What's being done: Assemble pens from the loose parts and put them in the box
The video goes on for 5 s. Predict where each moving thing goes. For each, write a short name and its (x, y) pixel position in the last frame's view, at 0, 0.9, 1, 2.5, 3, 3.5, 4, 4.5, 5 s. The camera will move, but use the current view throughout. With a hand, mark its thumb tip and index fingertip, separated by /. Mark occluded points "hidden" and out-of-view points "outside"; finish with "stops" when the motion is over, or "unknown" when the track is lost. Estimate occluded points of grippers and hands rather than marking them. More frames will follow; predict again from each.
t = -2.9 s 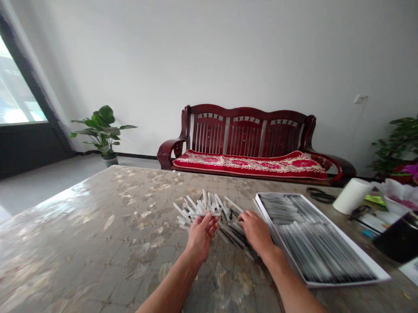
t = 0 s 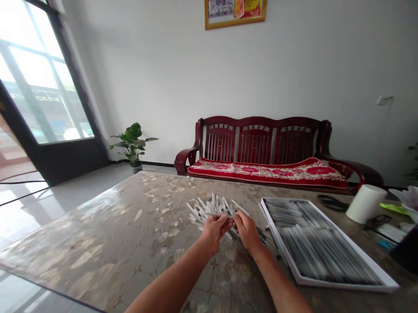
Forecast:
translucent pen barrel: (221, 217) (224, 213) (223, 212) (190, 203) (196, 204) (207, 206) (213, 205) (223, 202) (311, 227)
left hand: (230, 212)/(228, 217) (231, 211)/(229, 213) (233, 213)/(231, 214) (193, 199)/(194, 204) (200, 200)/(199, 204) (209, 203)/(208, 207) (212, 203)/(210, 204) (221, 208)/(218, 204) (212, 206)/(211, 204)
right hand: (233, 213)/(233, 224) (238, 207)/(238, 218) (239, 207)/(240, 219) (213, 214)/(208, 215) (219, 213)/(217, 210) (223, 209)/(223, 208) (223, 207)/(225, 207) (231, 198)/(232, 200) (303, 210)/(308, 213)

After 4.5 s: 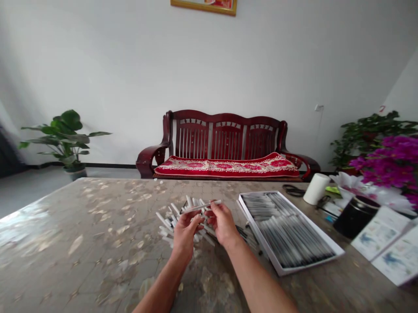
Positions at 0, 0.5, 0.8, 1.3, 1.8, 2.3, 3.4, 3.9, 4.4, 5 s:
translucent pen barrel: (201, 207) (285, 217) (287, 228) hidden hidden hidden hidden hidden hidden hidden
translucent pen barrel: hidden hidden hidden hidden (206, 224) (200, 222) (194, 222) (196, 222) (198, 218) (196, 218)
thin black pen refill: hidden hidden hidden hidden hidden (231, 226) (218, 224) (217, 224) hidden hidden
left hand: (200, 214)/(195, 210) (189, 213)/(187, 210) (185, 214)/(184, 211) (193, 214)/(193, 213) (213, 224)/(215, 226) (207, 217)/(208, 223) (196, 215)/(196, 218) (201, 215)/(200, 220) (200, 217)/(201, 216) (199, 216)/(199, 216)
right hand: (212, 201)/(211, 203) (277, 202)/(281, 205) (283, 227)/(287, 228) (238, 224)/(237, 226) (220, 220)/(222, 222) (240, 227)/(238, 226) (225, 225)/(220, 226) (226, 225)/(220, 226) (231, 202)/(225, 200) (237, 237)/(231, 237)

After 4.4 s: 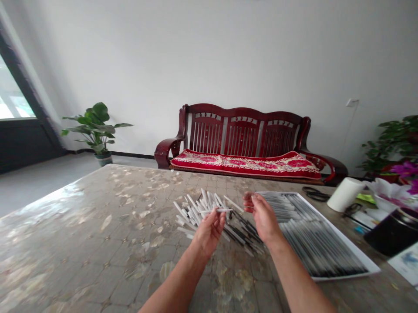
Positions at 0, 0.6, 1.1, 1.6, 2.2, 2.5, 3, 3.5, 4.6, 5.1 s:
translucent pen barrel: (214, 211) (212, 211) (218, 216) (220, 217) (221, 216) (221, 217) (221, 217) (221, 218) (220, 219) (220, 222)
left hand: (216, 211)/(217, 210) (214, 210)/(215, 210) (221, 213)/(221, 214) (223, 213)/(222, 215) (222, 214)/(221, 215) (223, 214)/(222, 215) (226, 214)/(223, 216) (226, 214)/(224, 216) (226, 215)/(225, 220) (229, 219)/(232, 230)
right hand: (249, 199)/(242, 197) (252, 235)/(245, 234) (243, 221)/(239, 218) (240, 222)/(240, 216) (240, 218)/(238, 215) (237, 220)/(236, 216) (237, 219)/(234, 216) (239, 215)/(236, 226) (235, 216)/(235, 229) (237, 211)/(240, 226)

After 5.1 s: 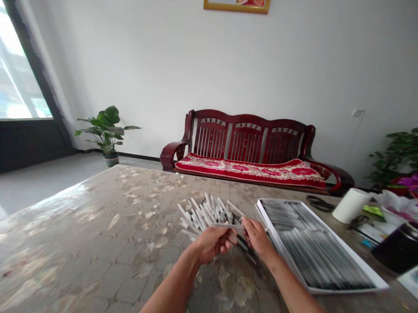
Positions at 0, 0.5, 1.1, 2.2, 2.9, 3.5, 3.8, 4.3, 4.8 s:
translucent pen barrel: (224, 226) (210, 214) (204, 210) (219, 213) (221, 215) (250, 206) (288, 203) (294, 216) hidden
clear pen cap: hidden hidden (227, 211) (237, 214) (234, 218) hidden hidden hidden hidden
left hand: (233, 224)/(236, 235) (216, 210)/(217, 213) (208, 206)/(207, 208) (215, 209)/(213, 214) (220, 213)/(218, 213) (227, 218)/(221, 210) (220, 214)/(216, 211) (217, 213)/(215, 211) (211, 211)/(211, 209)
right hand: (241, 217)/(244, 231) (227, 208)/(223, 205) (229, 215)/(225, 210) (238, 214)/(240, 214) (236, 217)/(238, 216) (264, 196)/(261, 198) (290, 191)/(294, 195) (291, 210)/(292, 210) unknown

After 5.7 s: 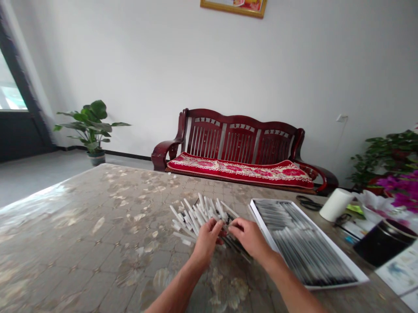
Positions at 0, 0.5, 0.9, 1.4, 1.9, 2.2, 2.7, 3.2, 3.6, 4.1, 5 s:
translucent pen barrel: (219, 225) (210, 219) (210, 220) (209, 221) (210, 218) (212, 217) (202, 211) (205, 213) (210, 214) (211, 217) (213, 218)
thin black pen refill: hidden (239, 232) (233, 230) (232, 229) (224, 220) hidden hidden hidden hidden hidden hidden
left hand: (224, 220)/(223, 227) (214, 216)/(212, 217) (210, 214)/(209, 220) (210, 212)/(208, 219) (215, 212)/(211, 217) (219, 215)/(215, 218) (203, 209)/(202, 212) (207, 212)/(207, 214) (211, 213)/(210, 215) (215, 214)/(212, 216) (218, 215)/(214, 216)
right hand: (232, 228)/(230, 230) (247, 244)/(244, 243) (244, 236)/(239, 235) (241, 235)/(237, 234) (231, 222)/(227, 220) (230, 204)/(223, 200) (230, 225)/(225, 224) (232, 214)/(230, 213) (230, 216)/(229, 215) (229, 219)/(227, 217) (229, 218)/(227, 227)

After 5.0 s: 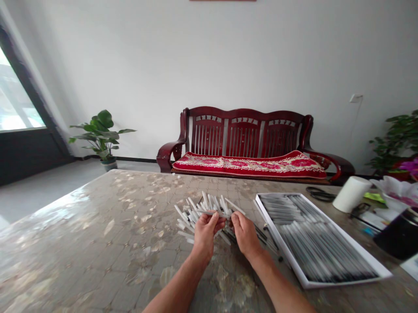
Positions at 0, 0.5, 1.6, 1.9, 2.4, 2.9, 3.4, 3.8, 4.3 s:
translucent pen barrel: (215, 216) (216, 215) (218, 216) (218, 223) (197, 211) (191, 209) (198, 212) (202, 212) (206, 214)
left hand: (220, 213)/(216, 214) (221, 213)/(217, 215) (226, 216)/(222, 216) (225, 215)/(231, 234) (196, 202)/(200, 206) (194, 204)/(195, 209) (200, 205)/(200, 210) (203, 206)/(202, 211) (209, 209)/(208, 211)
right hand: (232, 214)/(230, 224) (230, 216)/(231, 227) (235, 211)/(234, 226) (232, 214)/(235, 228) (229, 214)/(223, 210) (219, 213)/(214, 209) (224, 218)/(218, 214) (228, 219)/(221, 214) (228, 219)/(222, 215)

